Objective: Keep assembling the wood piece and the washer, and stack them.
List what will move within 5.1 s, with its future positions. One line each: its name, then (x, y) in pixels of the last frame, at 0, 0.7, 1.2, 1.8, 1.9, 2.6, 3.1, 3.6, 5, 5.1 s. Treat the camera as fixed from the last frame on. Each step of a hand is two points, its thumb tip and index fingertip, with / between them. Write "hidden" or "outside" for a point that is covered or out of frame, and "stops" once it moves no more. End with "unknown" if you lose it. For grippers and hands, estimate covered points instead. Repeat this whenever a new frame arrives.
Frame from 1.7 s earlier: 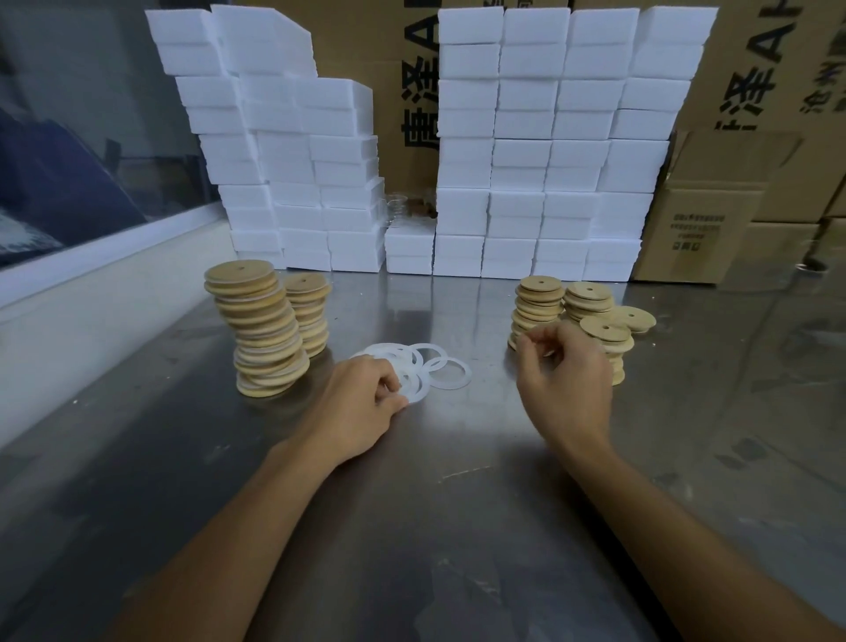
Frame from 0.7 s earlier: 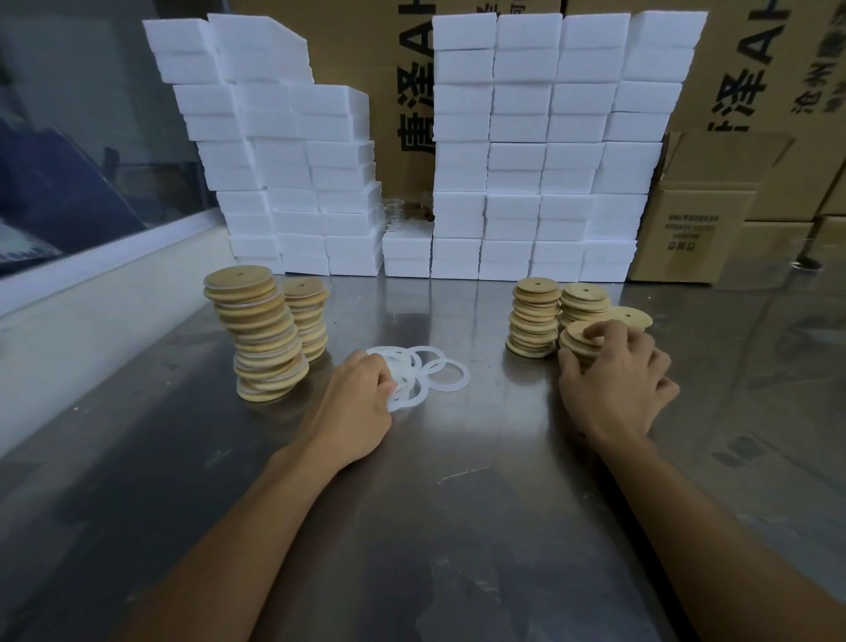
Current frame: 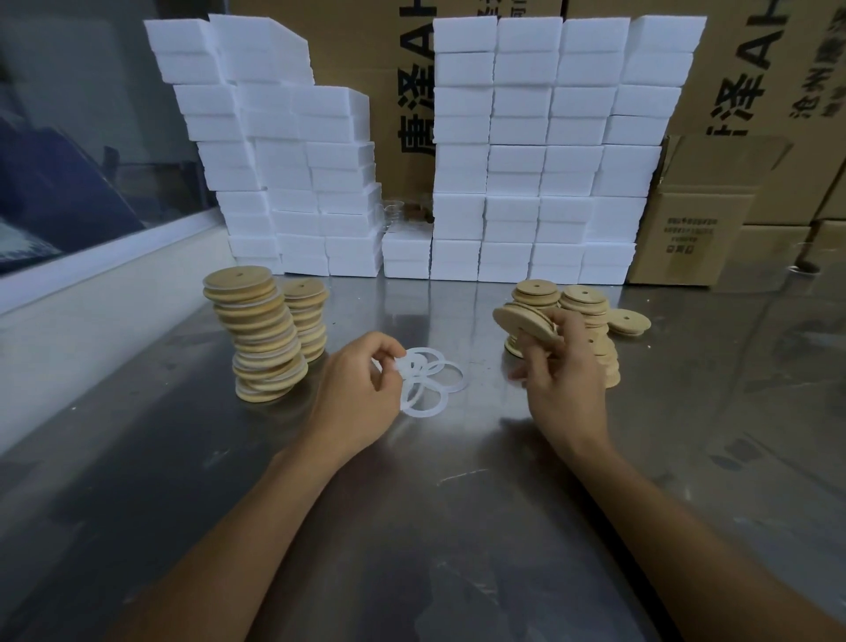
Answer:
round wooden disc with hole: (527, 324) (457, 391) (456, 392) (449, 401) (452, 398) (451, 391) (450, 390) (450, 393) (435, 387) (431, 387)
white ring washer: (403, 367) (440, 373) (456, 376) (448, 384) (449, 383) (450, 383) (449, 387) (449, 388) (435, 390) (431, 389)
left hand: (389, 362)/(404, 358) (414, 369)/(418, 362) (424, 377)/(433, 367) (437, 373)/(434, 375) (435, 374)/(433, 378) (430, 370)/(429, 370) (429, 377)/(428, 379) (423, 376)/(423, 383) (417, 374)/(417, 376) (412, 374)/(411, 374)
right hand: (529, 335)/(533, 321) (468, 355)/(464, 379) (469, 351)/(470, 386) (458, 362)/(461, 374) (461, 361)/(460, 372) (469, 363)/(472, 367) (465, 368)/(469, 371) (471, 368)/(471, 376) (452, 374)/(462, 383) (452, 376)/(463, 386)

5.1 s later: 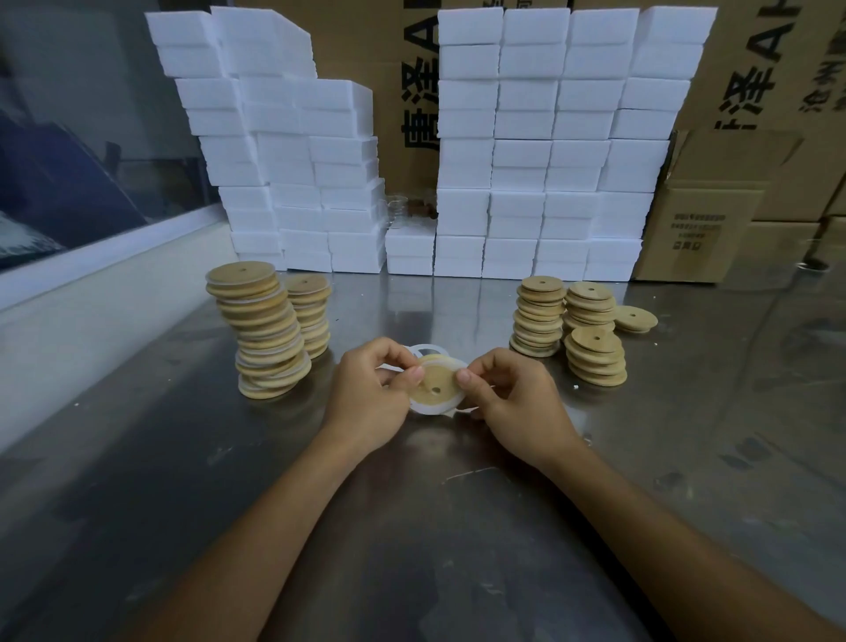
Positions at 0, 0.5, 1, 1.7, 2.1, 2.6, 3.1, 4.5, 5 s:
left hand: (417, 371)/(416, 371) (412, 371)/(411, 371) (431, 375)/(426, 375) (428, 377)/(423, 376) (423, 379)/(420, 380) (431, 376)/(432, 372) stops
right hand: (458, 373)/(468, 383) (458, 380)/(464, 385) (471, 369)/(467, 362) (471, 377)/(474, 380) (467, 371)/(471, 373) (461, 380)/(464, 378) (458, 384)/(461, 382) (456, 376)/(457, 382) (470, 375)/(470, 383)

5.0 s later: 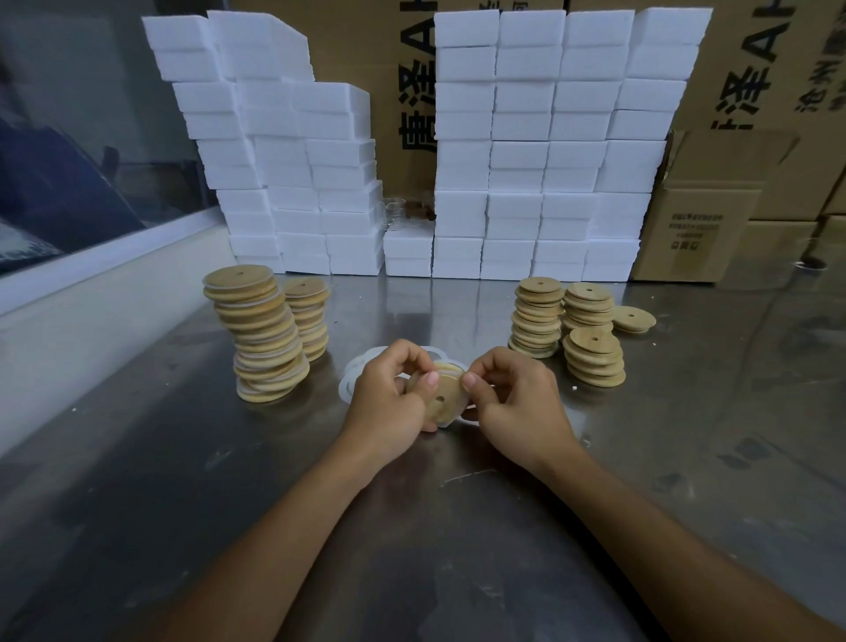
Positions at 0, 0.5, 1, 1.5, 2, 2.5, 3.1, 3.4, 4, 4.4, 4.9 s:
left hand: (430, 371)/(433, 372) (418, 369)/(417, 373) (432, 377)/(426, 372) (433, 373)/(427, 377) (418, 367)/(414, 373) (419, 374)/(419, 374) (431, 376)/(432, 381) (431, 377)/(431, 377) (419, 374)/(420, 374) (431, 376)/(429, 381) (429, 377)/(428, 378)

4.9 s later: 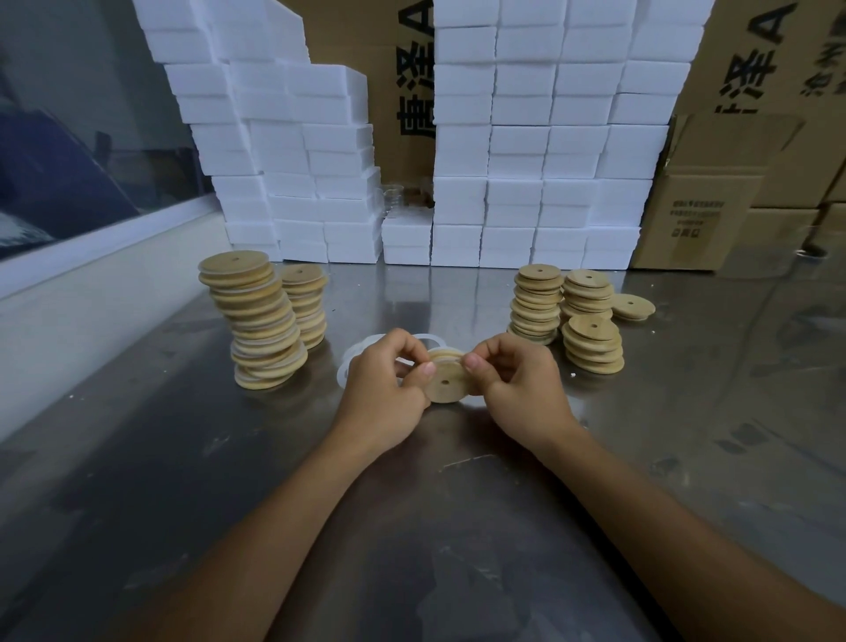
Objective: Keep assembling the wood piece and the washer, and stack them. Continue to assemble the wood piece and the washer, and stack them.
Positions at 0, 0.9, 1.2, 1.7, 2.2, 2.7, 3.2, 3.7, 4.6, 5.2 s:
round wooden disc with hole: (447, 377) (438, 389) (420, 400) (292, 427) (274, 414) (267, 409) stops
white ring washer: (447, 375) (439, 392) (381, 407) (291, 430) (274, 417) (267, 411) stops
round wooden disc with hole: (594, 328) (594, 328) (594, 328) (594, 328) (594, 328) (594, 328) (594, 328) (594, 328) (518, 353) (491, 367)
left hand: (427, 363)/(426, 365) (443, 375)/(424, 362) (447, 414)/(438, 378) (372, 392)/(379, 375) (385, 397)/(370, 380) (384, 397)/(363, 379) (414, 379)/(411, 360) (418, 376)/(419, 384) (421, 349)/(426, 359) (409, 335)/(433, 355)
right hand: (466, 356)/(467, 364) (460, 366)/(460, 366) (455, 366)/(455, 374) (454, 367)/(454, 376) (453, 369)/(453, 378) (451, 370)/(452, 379) (524, 341)/(522, 340) (550, 359)/(584, 302) (507, 356)/(499, 330) (485, 343)/(496, 319)

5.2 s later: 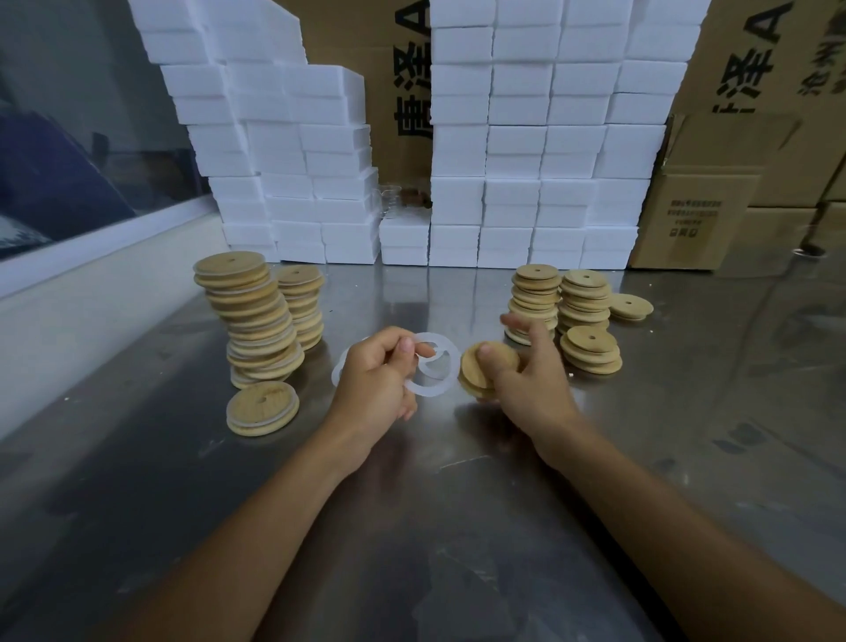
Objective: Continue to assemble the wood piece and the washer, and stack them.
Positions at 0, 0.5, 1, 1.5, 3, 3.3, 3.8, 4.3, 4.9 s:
round wooden disc with hole: (488, 368) (466, 369) (452, 391) (434, 383) (442, 382) (444, 385) (446, 384) (441, 385) (435, 382)
white ring washer: (431, 364) (451, 382) (440, 375) (436, 377) (442, 380) (443, 385) (445, 385) (438, 386) (434, 386)
left hand: (406, 336)/(430, 355) (430, 356)/(439, 364) (440, 361)/(431, 369) (425, 350)/(423, 360) (421, 357)/(424, 362) (435, 354)/(432, 358) (428, 354)/(429, 362) (423, 360)/(419, 363) (418, 354)/(419, 358)
right hand: (482, 344)/(493, 319) (478, 346)/(459, 333) (452, 352)/(447, 362) (449, 357)/(451, 364) (448, 356)/(447, 358) (446, 358)/(447, 362) (446, 362)/(449, 365) (443, 366)/(438, 359) (436, 366)/(453, 370)

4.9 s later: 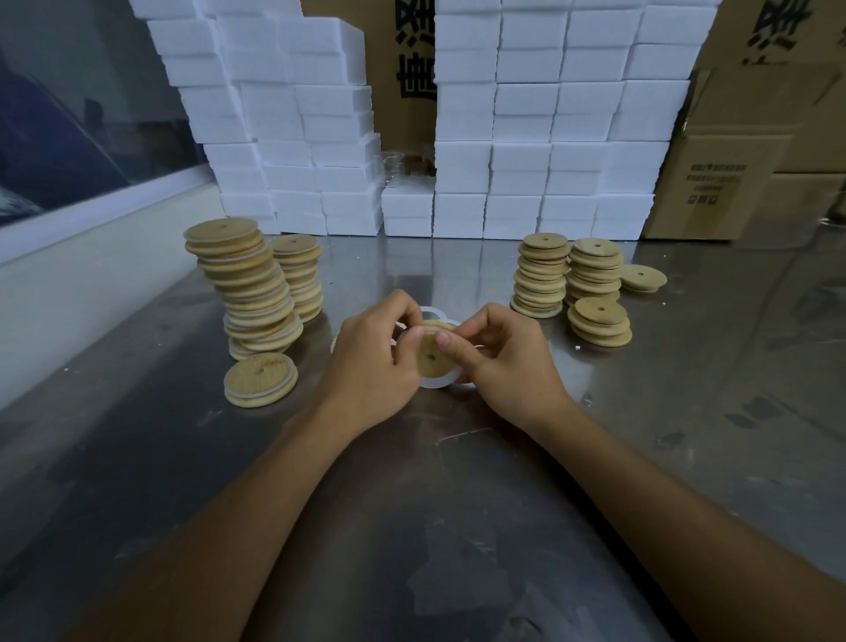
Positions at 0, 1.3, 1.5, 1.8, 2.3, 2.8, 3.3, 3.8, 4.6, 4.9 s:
left hand: (418, 325)/(419, 329) (412, 329)/(411, 332) (408, 330)/(407, 335) (423, 338)/(419, 331) (418, 329)/(420, 330) (417, 327)/(420, 332) (411, 330)/(413, 333) (439, 343)/(426, 344) (431, 348)/(418, 347) (431, 348)/(417, 348)
right hand: (436, 337)/(454, 341) (437, 337)/(451, 344) (444, 340)/(449, 339) (452, 343)/(451, 341) (446, 327)/(453, 336) (455, 337)/(460, 339) (459, 331)/(462, 337) (466, 328)/(457, 324) (462, 322)/(465, 330) (470, 321)/(474, 333)

